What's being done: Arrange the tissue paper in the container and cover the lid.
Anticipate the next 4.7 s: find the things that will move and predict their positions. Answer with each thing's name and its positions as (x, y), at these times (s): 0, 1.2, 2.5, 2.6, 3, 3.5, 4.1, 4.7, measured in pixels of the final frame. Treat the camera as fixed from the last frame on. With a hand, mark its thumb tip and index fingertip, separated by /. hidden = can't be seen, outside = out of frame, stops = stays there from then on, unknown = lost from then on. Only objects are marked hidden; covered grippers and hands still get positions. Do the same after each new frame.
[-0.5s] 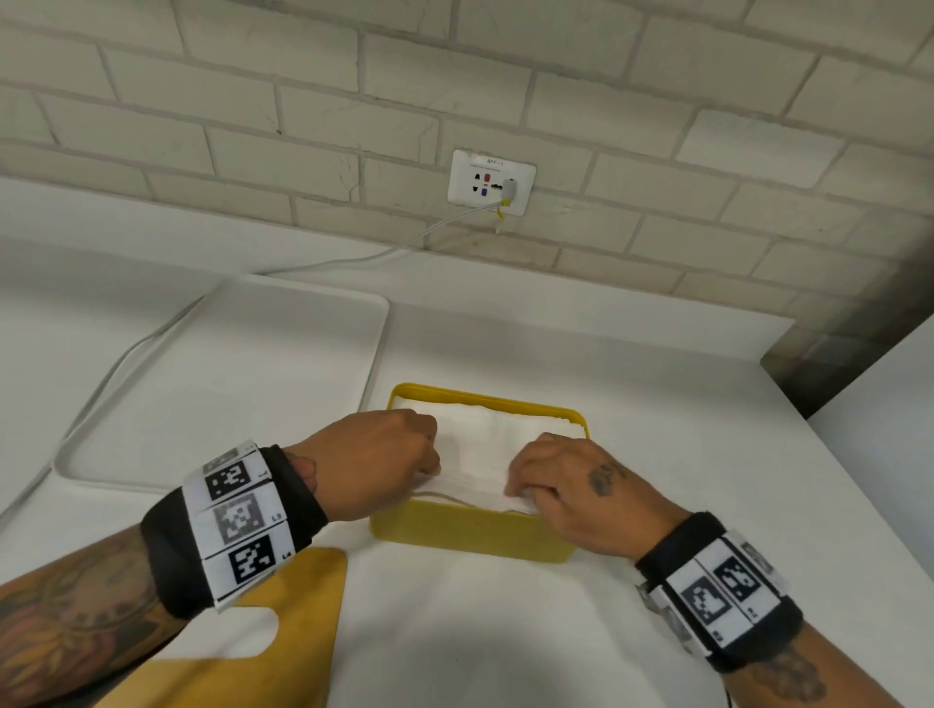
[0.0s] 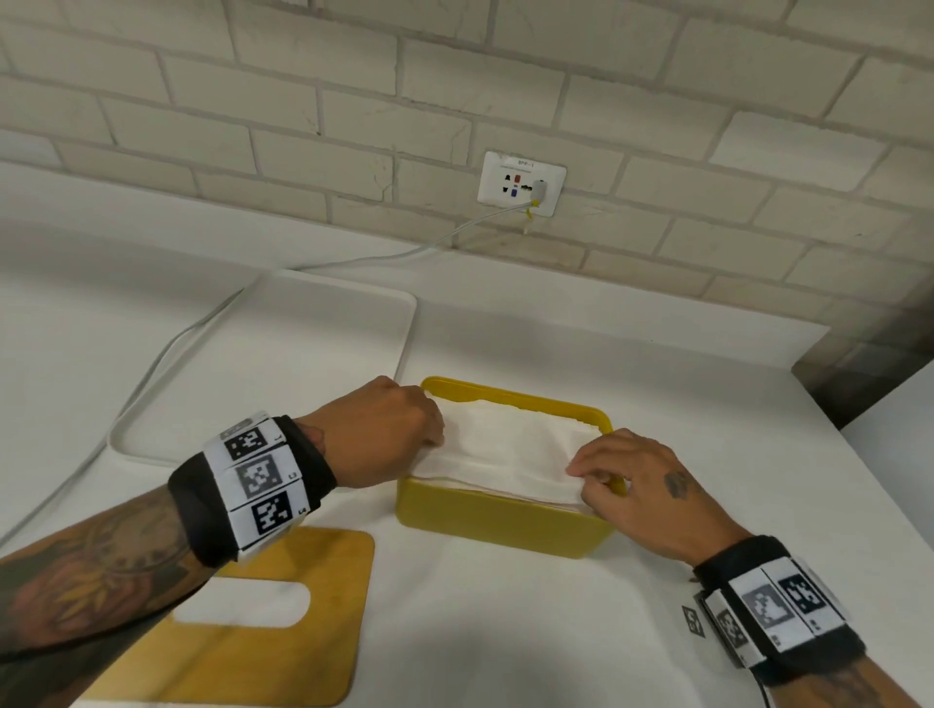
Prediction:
wooden lid with slot: (241, 616) (239, 599) (523, 438) stops
left hand: (411, 442)/(427, 448) (164, 577)/(185, 504) (452, 490)/(492, 381) (448, 488)/(490, 382) (443, 490)/(494, 376) (446, 488)/(490, 370) (455, 486)/(503, 383) (455, 496)/(478, 437)
right hand: (591, 485)/(567, 484) outside/(294, 513) (581, 521)/(556, 398) (577, 520)/(555, 395) (569, 507)/(566, 387) (588, 525)/(569, 390) (591, 523)/(560, 398) (556, 520)/(544, 461)

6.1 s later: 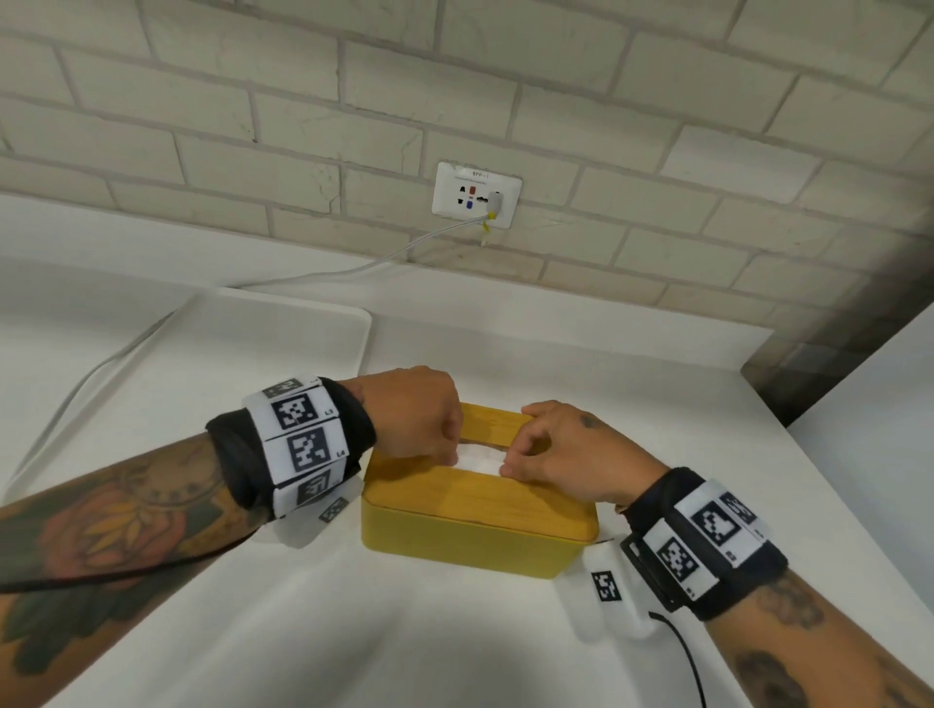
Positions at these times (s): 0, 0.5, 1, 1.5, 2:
yellow tissue box: (473, 533) (473, 533) (457, 471) (426, 474) (429, 414)
wooden lid with slot: (482, 472) (482, 472) (472, 419) (436, 417) (436, 361)
white tissue stack: (480, 458) (487, 447) (480, 411) (432, 401) (435, 352)
left hand: (466, 456)/(449, 460) (462, 451)/(471, 402) (410, 442)/(397, 370) (398, 499)/(396, 432) (390, 418)/(396, 379)
right hand: (499, 470)/(500, 468) (516, 463)/(510, 406) (475, 504)/(524, 432) (456, 504)/(482, 456) (448, 435)/(486, 407)

